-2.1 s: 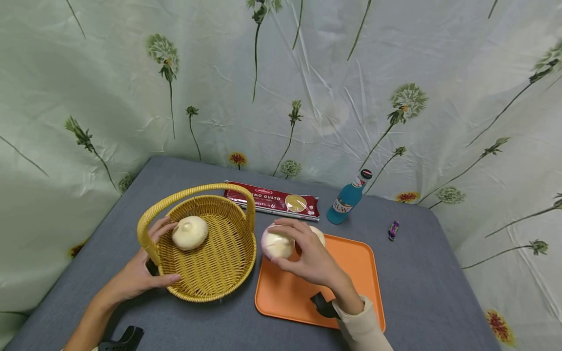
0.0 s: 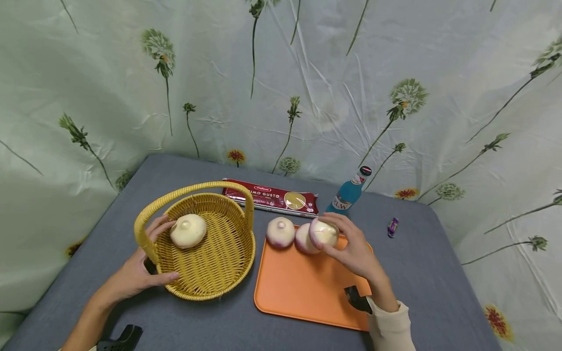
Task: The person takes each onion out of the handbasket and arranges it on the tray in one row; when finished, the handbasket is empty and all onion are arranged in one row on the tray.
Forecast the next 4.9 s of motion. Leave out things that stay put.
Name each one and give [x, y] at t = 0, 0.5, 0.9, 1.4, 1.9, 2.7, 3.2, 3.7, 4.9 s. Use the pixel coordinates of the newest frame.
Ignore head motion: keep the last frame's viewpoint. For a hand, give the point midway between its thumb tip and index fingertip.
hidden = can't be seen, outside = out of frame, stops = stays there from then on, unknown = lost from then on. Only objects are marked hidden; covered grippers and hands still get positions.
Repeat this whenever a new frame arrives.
white and purple onion: [323, 233] [335, 231] [342, 233] [344, 235] [342, 240] [340, 243] stops
right hand: [316, 234] [328, 233] [336, 233] [336, 236] [334, 240] stops

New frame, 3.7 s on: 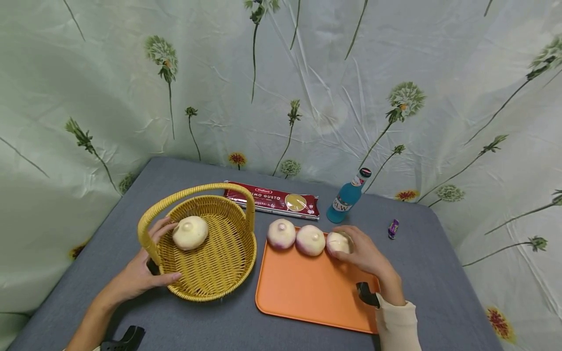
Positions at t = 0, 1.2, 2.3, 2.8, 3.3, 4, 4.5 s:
right hand: [331, 243] [334, 241] [306, 246] [291, 247] [259, 253] [218, 247] [197, 241]

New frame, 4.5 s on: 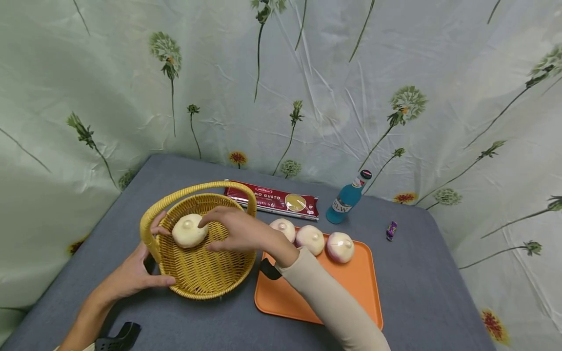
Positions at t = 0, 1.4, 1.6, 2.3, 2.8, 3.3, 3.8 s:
white and purple onion: [190, 231] [189, 231] [189, 231] [191, 239] [197, 241] [203, 245] [209, 253]
right hand: [198, 239] [182, 232] [182, 233] [185, 239] [191, 243] [197, 245] [200, 253]

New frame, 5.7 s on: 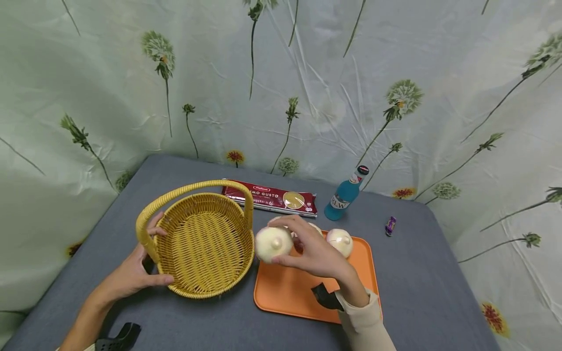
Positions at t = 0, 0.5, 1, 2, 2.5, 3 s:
white and purple onion: [274, 244] [296, 243] [320, 242] [362, 239] [373, 241] [373, 248]
right hand: [267, 245] [291, 244] [317, 243] [361, 237] [373, 237] [371, 244]

